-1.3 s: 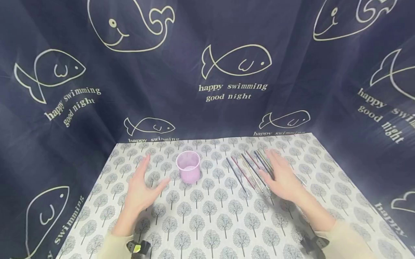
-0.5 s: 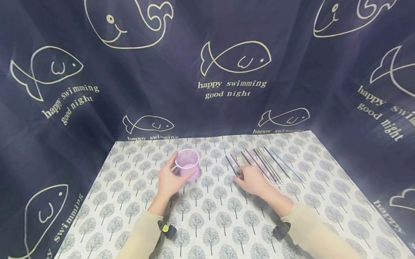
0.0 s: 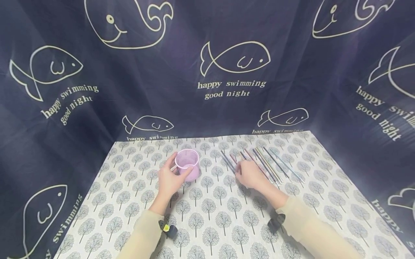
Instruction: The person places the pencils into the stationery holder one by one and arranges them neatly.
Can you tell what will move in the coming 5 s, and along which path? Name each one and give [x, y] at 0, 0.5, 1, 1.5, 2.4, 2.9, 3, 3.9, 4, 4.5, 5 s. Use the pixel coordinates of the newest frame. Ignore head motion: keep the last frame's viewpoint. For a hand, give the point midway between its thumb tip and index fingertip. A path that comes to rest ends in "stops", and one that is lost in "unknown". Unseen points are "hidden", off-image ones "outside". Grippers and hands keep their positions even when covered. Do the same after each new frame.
dark blue pencil: [233, 168] [214, 134] [184, 134] [178, 146] [179, 152] stops
red pencil: [235, 163] [235, 163] [235, 163] [235, 163] [235, 163] [235, 163] [235, 163] [235, 163] [235, 163] [241, 166] [227, 141]
right hand: [241, 171] [222, 143] [191, 141] [184, 154] [186, 159] [196, 146] [201, 143] [241, 155] [242, 158] [242, 166] [226, 138]

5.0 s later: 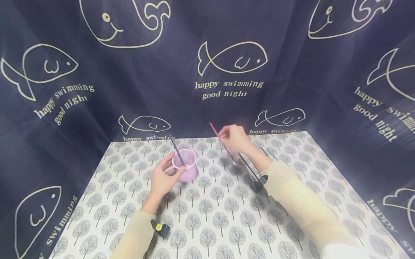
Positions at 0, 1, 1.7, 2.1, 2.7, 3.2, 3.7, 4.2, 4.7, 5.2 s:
red pencil: [222, 142] [186, 144] [180, 151] stops
yellow pencil: hidden hidden hidden hidden hidden hidden [248, 165] [240, 158] [226, 146] [217, 141]
right hand: [224, 138] [188, 141] [183, 149] [183, 148] [209, 138] [243, 149] [247, 164] [240, 152] [227, 140] [219, 137]

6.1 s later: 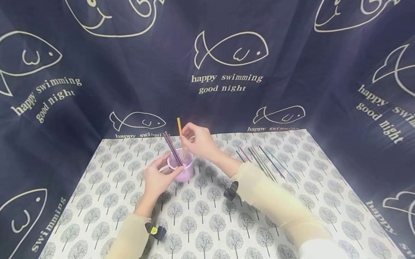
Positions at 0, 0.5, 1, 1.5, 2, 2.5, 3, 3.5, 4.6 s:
yellow pencil: [182, 139] [180, 147] [178, 147] stops
black pencil: [247, 158] [247, 158] [247, 158] [247, 158] [247, 158] [247, 158] [247, 158] [249, 166] [222, 140]
right hand: [185, 136] [183, 144] [181, 145] [180, 146] [194, 136] [230, 132] [246, 151] [248, 160] [222, 130]

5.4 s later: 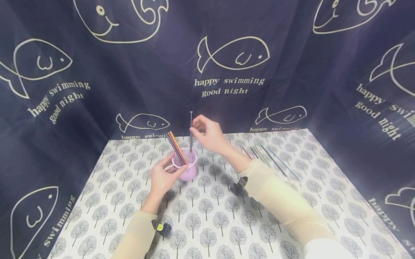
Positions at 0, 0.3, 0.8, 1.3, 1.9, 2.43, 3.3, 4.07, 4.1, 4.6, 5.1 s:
black pencil: [191, 134] [187, 142] [185, 147] [182, 148] stops
red pencil: [251, 159] [251, 159] [251, 159] [251, 159] [251, 159] [251, 159] [255, 163] [240, 143] [239, 141] [202, 124] [187, 140]
right hand: [195, 128] [190, 137] [186, 142] [183, 143] [193, 137] [226, 127] [256, 159] [241, 139] [239, 137] [206, 126] [190, 139]

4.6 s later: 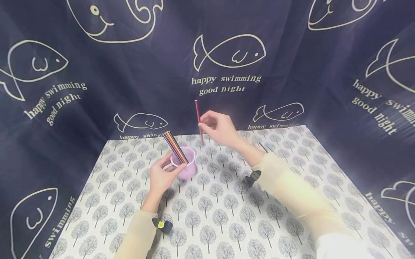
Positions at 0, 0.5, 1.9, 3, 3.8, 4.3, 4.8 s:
red pencil: [199, 123] [184, 139] [180, 145] stops
dark gray pencil: [261, 161] [261, 161] [261, 161] [261, 161] [259, 157] [231, 133] [200, 123]
right hand: [203, 124] [188, 138] [191, 144] [260, 148] [260, 154] [235, 128] [206, 120]

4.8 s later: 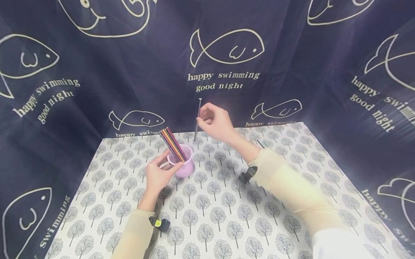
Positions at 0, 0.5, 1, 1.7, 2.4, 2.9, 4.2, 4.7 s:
dark gray pencil: [197, 122] [181, 139] [177, 146] [172, 147] [168, 148] stops
yellow pencil: [263, 158] [263, 158] [263, 158] [263, 158] hidden hidden [253, 145] [227, 118]
right hand: [203, 118] [184, 136] [180, 146] [177, 145] [200, 132] [244, 125] [257, 141] [230, 118]

